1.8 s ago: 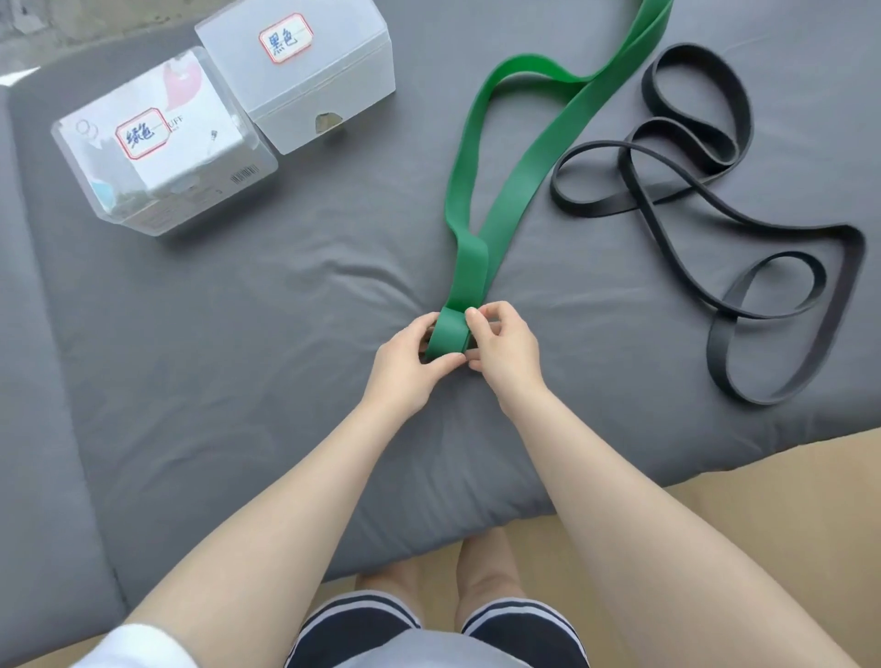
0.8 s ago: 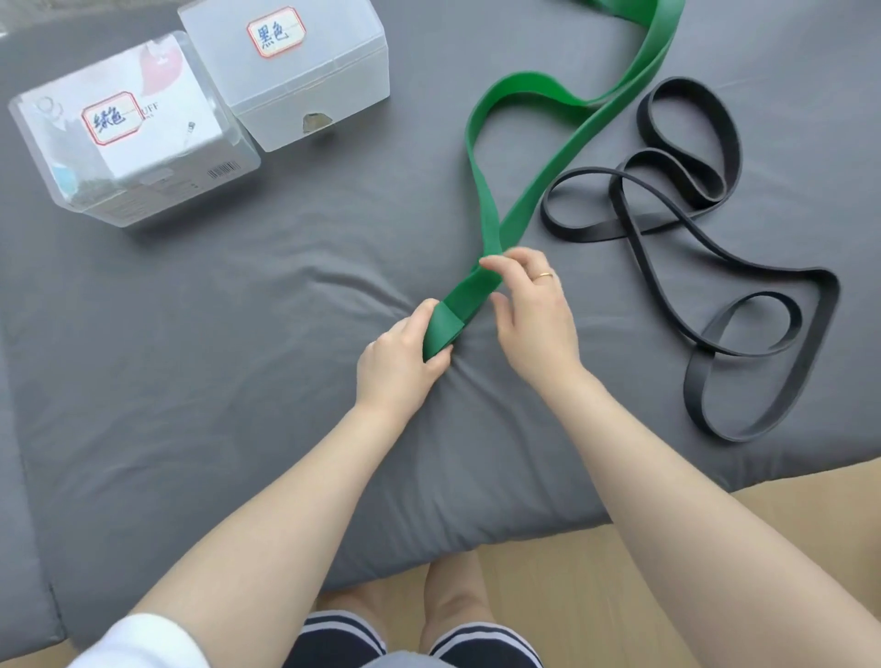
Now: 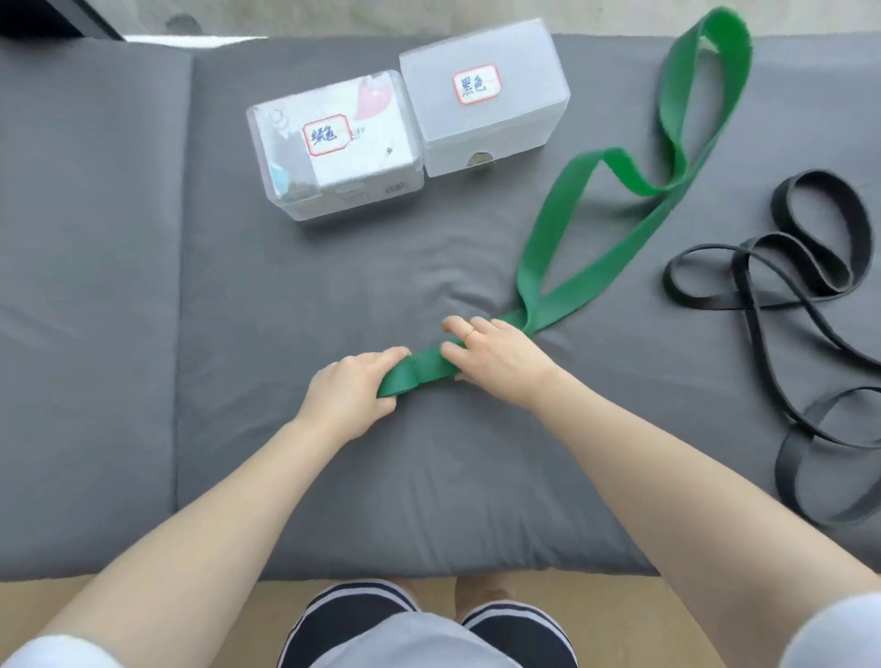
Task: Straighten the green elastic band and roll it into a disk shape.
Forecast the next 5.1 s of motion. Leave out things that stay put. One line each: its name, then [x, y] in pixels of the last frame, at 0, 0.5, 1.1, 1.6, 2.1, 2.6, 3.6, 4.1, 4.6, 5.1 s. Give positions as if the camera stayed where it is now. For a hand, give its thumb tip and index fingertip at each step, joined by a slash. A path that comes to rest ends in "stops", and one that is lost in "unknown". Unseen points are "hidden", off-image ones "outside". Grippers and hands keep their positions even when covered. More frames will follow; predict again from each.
green elastic band: [537, 306] [535, 301] [532, 300] [525, 306] [532, 303] [544, 298] [634, 253] [622, 253] [626, 243] [571, 273]
left hand: [390, 385]/[405, 342] [391, 381]/[400, 341] [402, 388]/[388, 347] [422, 397]/[421, 346] [462, 383]/[450, 330] [508, 337]/[495, 307] [535, 324]/[513, 299] [541, 331]/[510, 307] [539, 330]/[505, 304] [544, 330]/[509, 317]
right hand: [475, 391]/[466, 361] [460, 371]/[457, 351] [401, 366]/[418, 350] [444, 360]/[446, 358] [469, 335]/[475, 342] [577, 285]/[568, 274] [612, 281]/[613, 293] [605, 277]/[603, 283] [598, 266]/[590, 295] [486, 410]/[520, 341]

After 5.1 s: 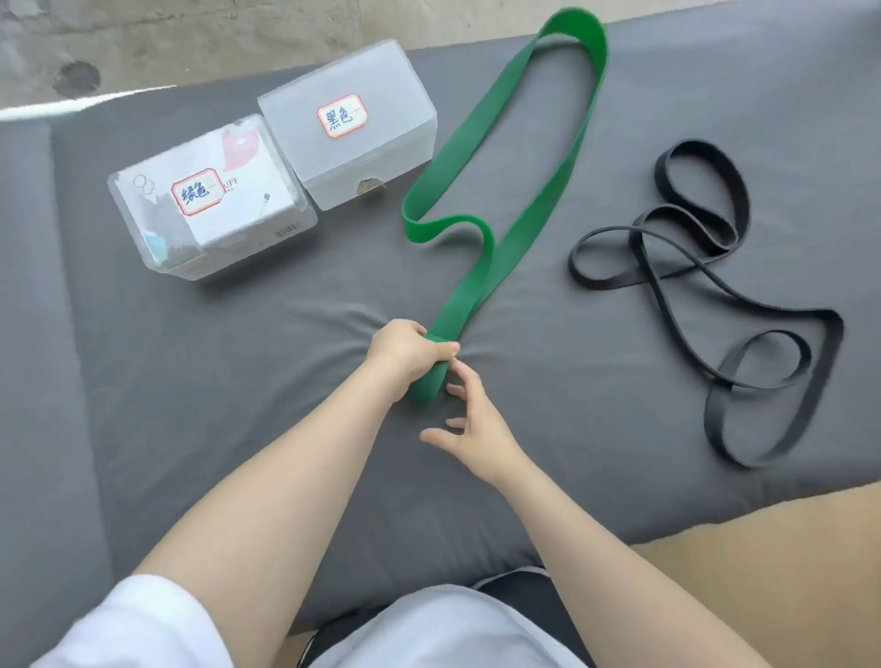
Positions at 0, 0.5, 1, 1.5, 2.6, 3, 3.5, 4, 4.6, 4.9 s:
green elastic band: [476, 282] [489, 332] [493, 320] [501, 293] [503, 264] [491, 313] [469, 368] [471, 367] [485, 372] [486, 372]
left hand: [461, 344]/[430, 335] [455, 426]/[466, 418] [476, 360]/[477, 360] [472, 357]/[481, 331] [515, 296]/[490, 260] [482, 315]/[473, 300] [452, 366]/[445, 349] [489, 398]/[443, 332] [480, 412]/[478, 338] [472, 422]/[480, 350]
right hand: [419, 434]/[442, 357] [451, 463]/[474, 410] [481, 377]/[514, 359] [502, 349]/[510, 324] [501, 266]/[504, 241] [500, 296]/[487, 282] [478, 348]/[490, 346] [513, 367]/[509, 353] [529, 352]/[523, 340] [522, 361]/[502, 350]

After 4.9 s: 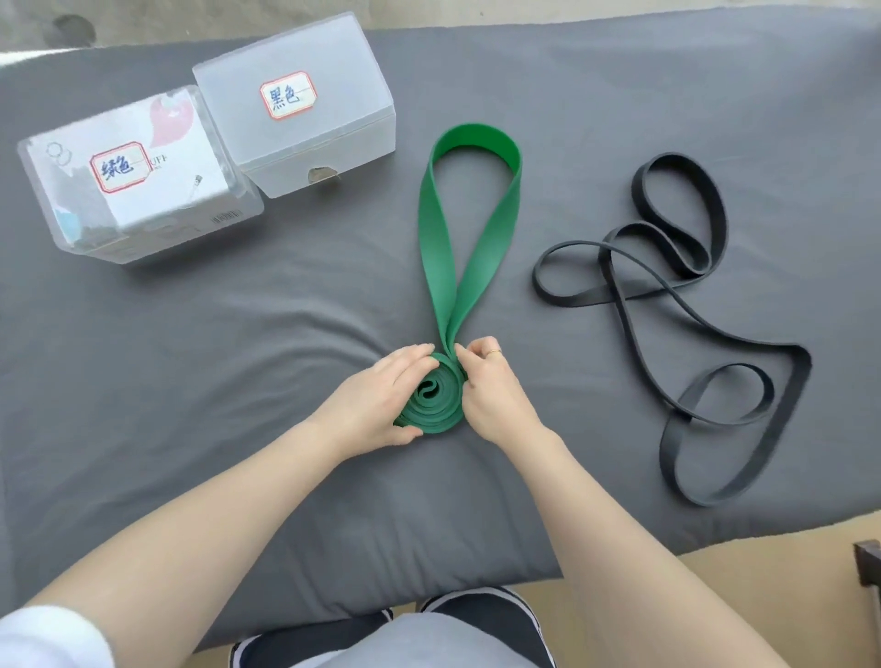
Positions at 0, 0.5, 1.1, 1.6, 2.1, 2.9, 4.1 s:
green elastic band: [434, 386] [417, 378] [427, 403] [456, 394] [424, 403] [439, 386] [453, 390]
left hand: [414, 438]/[430, 362] [420, 419]/[398, 341] [347, 379]/[402, 346] [398, 381]/[400, 362] [398, 418]/[383, 423] [419, 367]/[415, 342] [422, 394]/[438, 359]
right hand: [472, 377]/[454, 362] [387, 416]/[439, 332] [429, 447]/[433, 350] [460, 449]/[461, 342] [429, 427]/[411, 330] [433, 409]/[434, 307] [530, 481]/[544, 470]

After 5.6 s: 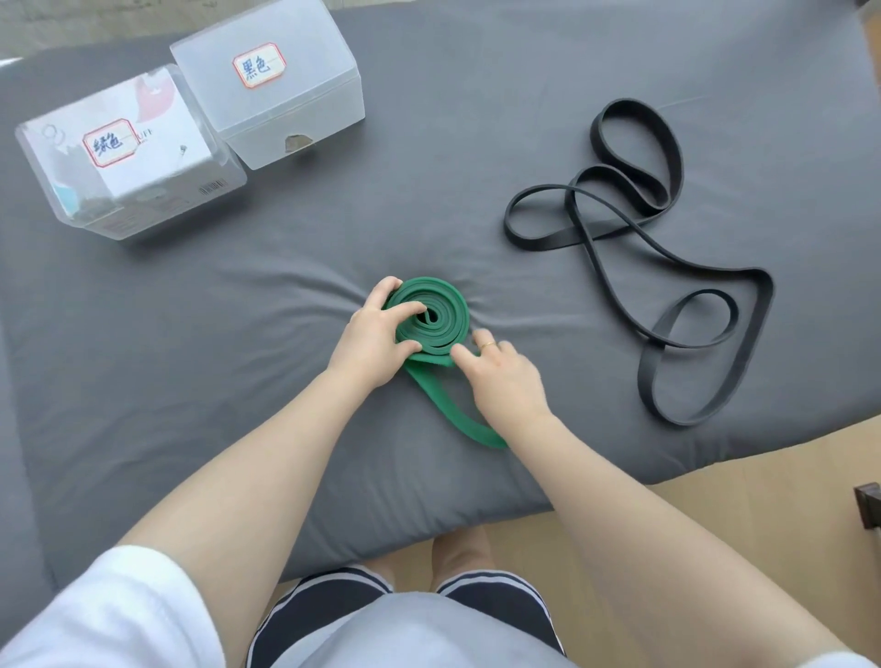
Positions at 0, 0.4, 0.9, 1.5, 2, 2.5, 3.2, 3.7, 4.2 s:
green elastic band: [432, 324] [432, 323] [431, 316] [433, 322] [429, 325] [428, 322] [436, 342] [427, 285] [399, 278]
left hand: [417, 345]/[423, 307] [414, 345]/[420, 307] [418, 337]/[424, 301] [417, 341]/[421, 302] [396, 333]/[384, 321] [396, 321]/[381, 315] [422, 326]/[404, 317] [417, 279]/[393, 252] [393, 282]/[347, 245]
right hand: [499, 392]/[472, 369] [430, 435]/[455, 384] [516, 361]/[500, 360] [446, 353]/[468, 299] [451, 352]/[469, 297] [449, 341]/[462, 287] [460, 347]/[461, 295] [461, 287]/[451, 215] [402, 284]/[362, 188]

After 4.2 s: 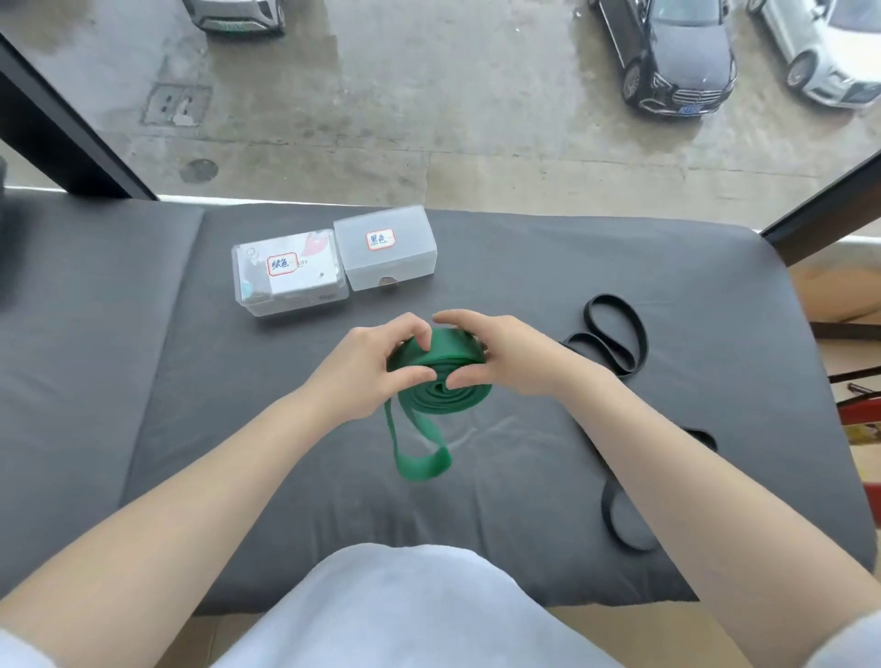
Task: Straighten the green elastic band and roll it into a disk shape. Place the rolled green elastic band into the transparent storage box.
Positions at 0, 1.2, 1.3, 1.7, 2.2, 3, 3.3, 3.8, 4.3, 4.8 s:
green elastic band: [440, 375] [394, 397] [379, 401] [326, 398] [280, 381] [295, 355] [274, 354] [261, 346] [269, 337] [273, 332]
clear hinged storage box with patterned lid: [289, 273] [289, 273] [289, 273] [289, 273] [289, 273] [289, 273] [289, 273] [289, 273] [288, 263] [277, 257]
left hand: [438, 376]/[423, 355] [380, 386]/[391, 366] [363, 391]/[371, 376] [293, 388]/[267, 381] [226, 350]/[220, 362] [279, 371]/[240, 322] [242, 355]/[238, 314] [240, 341]/[252, 313] [253, 328]/[261, 295] [256, 321]/[260, 283]
right hand: [441, 378]/[431, 328] [401, 380]/[388, 329] [381, 387]/[375, 339] [343, 376]/[342, 357] [313, 372]/[300, 363] [326, 355]/[310, 351] [295, 361]/[298, 374] [321, 306]/[303, 280] [303, 285]/[295, 261] [298, 260]/[300, 257]

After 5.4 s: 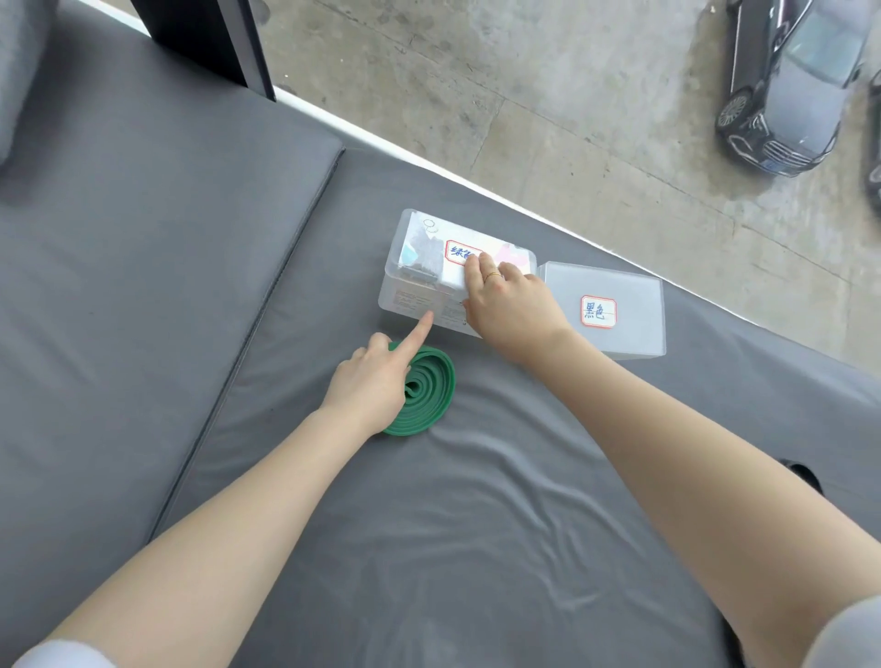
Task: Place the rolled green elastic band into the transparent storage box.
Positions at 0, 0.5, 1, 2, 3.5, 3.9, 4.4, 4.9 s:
green elastic band: [418, 390] [427, 369] [412, 365] [410, 381] [439, 307] [433, 326] stops
left hand: [402, 357]/[426, 301] [405, 341]/[431, 283] [402, 330]/[420, 277] [392, 347]/[419, 291] [423, 283]/[442, 256] [403, 332]/[415, 281] [411, 347]/[418, 267] [392, 361]/[402, 288]
right hand: [482, 329]/[489, 286] [480, 274]/[469, 226] [479, 296]/[490, 259] [478, 251]/[504, 256] [429, 353]/[466, 256] [426, 360]/[461, 280] [420, 370]/[481, 307] [447, 357]/[486, 322]

